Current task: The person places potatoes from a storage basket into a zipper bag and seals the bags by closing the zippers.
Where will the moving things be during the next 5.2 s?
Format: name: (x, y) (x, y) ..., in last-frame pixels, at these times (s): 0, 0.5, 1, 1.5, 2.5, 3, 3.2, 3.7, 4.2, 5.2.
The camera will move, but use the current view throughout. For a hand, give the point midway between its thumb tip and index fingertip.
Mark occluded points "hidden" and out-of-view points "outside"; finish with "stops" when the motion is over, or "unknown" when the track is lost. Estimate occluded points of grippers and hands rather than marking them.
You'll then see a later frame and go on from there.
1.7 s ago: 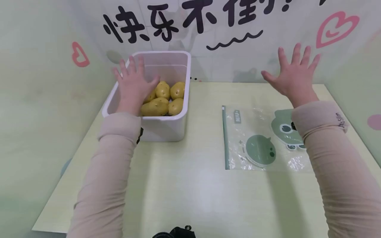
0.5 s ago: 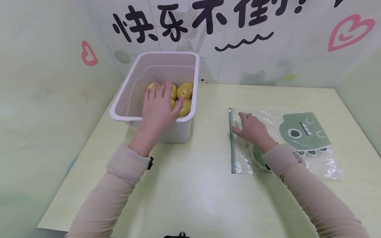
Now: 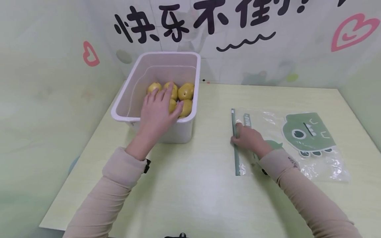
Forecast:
clear zipper bag with green dinosaur print: (287, 143) (287, 142) (283, 138) (270, 115) (255, 103) (252, 102) (250, 100) (249, 101) stops
left hand: (171, 93) (151, 97) (136, 98) (135, 99) (136, 100) (140, 98) (143, 96) (153, 98) (159, 106) (156, 109)
right hand: (229, 131) (231, 131) (235, 129) (236, 116) (237, 106) (235, 101) (233, 101) stops

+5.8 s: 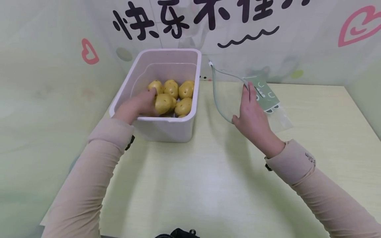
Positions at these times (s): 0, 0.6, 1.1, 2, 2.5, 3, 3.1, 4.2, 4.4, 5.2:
clear zipper bag with green dinosaur print: (251, 100) (253, 99) (256, 99) (260, 97) (264, 94) (264, 94) (264, 94) (253, 92) (252, 92) (247, 93)
yellow potato: (162, 104) (171, 72) (211, 78) (241, 85) (248, 85) (251, 85) (251, 87) (240, 108) stops
left hand: (153, 106) (164, 79) (202, 85) (232, 90) (240, 87) (241, 85) (240, 86) (219, 64) (219, 64) (208, 57)
right hand: (235, 101) (239, 101) (246, 99) (258, 94) (268, 89) (273, 83) (275, 81) (283, 69) (276, 66) (268, 68)

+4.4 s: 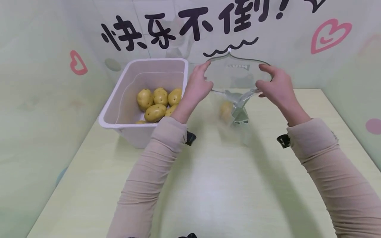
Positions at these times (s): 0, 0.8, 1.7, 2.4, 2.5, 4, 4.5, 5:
clear zipper bag with green dinosaur print: (235, 97) (231, 98) (230, 100) stops
left hand: (204, 72) (193, 66) (148, 90) (164, 101) (165, 102) (172, 117) (170, 122) (166, 122)
right hand: (255, 73) (248, 75) (245, 79) (244, 80) (244, 81) (243, 83) stops

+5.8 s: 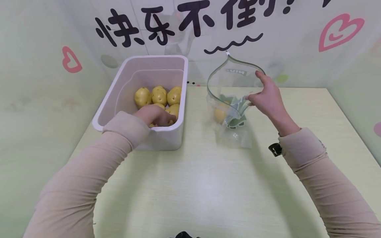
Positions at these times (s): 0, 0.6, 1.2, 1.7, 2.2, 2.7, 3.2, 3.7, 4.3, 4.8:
yellow potato: hidden hidden hidden hidden hidden (168, 109) (163, 98) (173, 81) (210, 84) (224, 87)
left hand: (161, 122) (164, 117) (165, 119) (164, 115) unknown

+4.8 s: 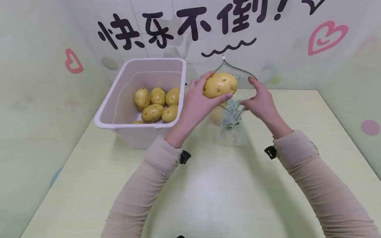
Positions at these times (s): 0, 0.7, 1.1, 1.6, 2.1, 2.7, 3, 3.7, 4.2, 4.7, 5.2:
yellow potato: (220, 86) (224, 87) (223, 94) (219, 101) (216, 112) (210, 114) stops
left hand: (216, 82) (217, 83) (217, 95) (213, 99) (213, 98) (207, 89) (188, 79) (156, 82) (154, 84) (162, 91) (166, 100)

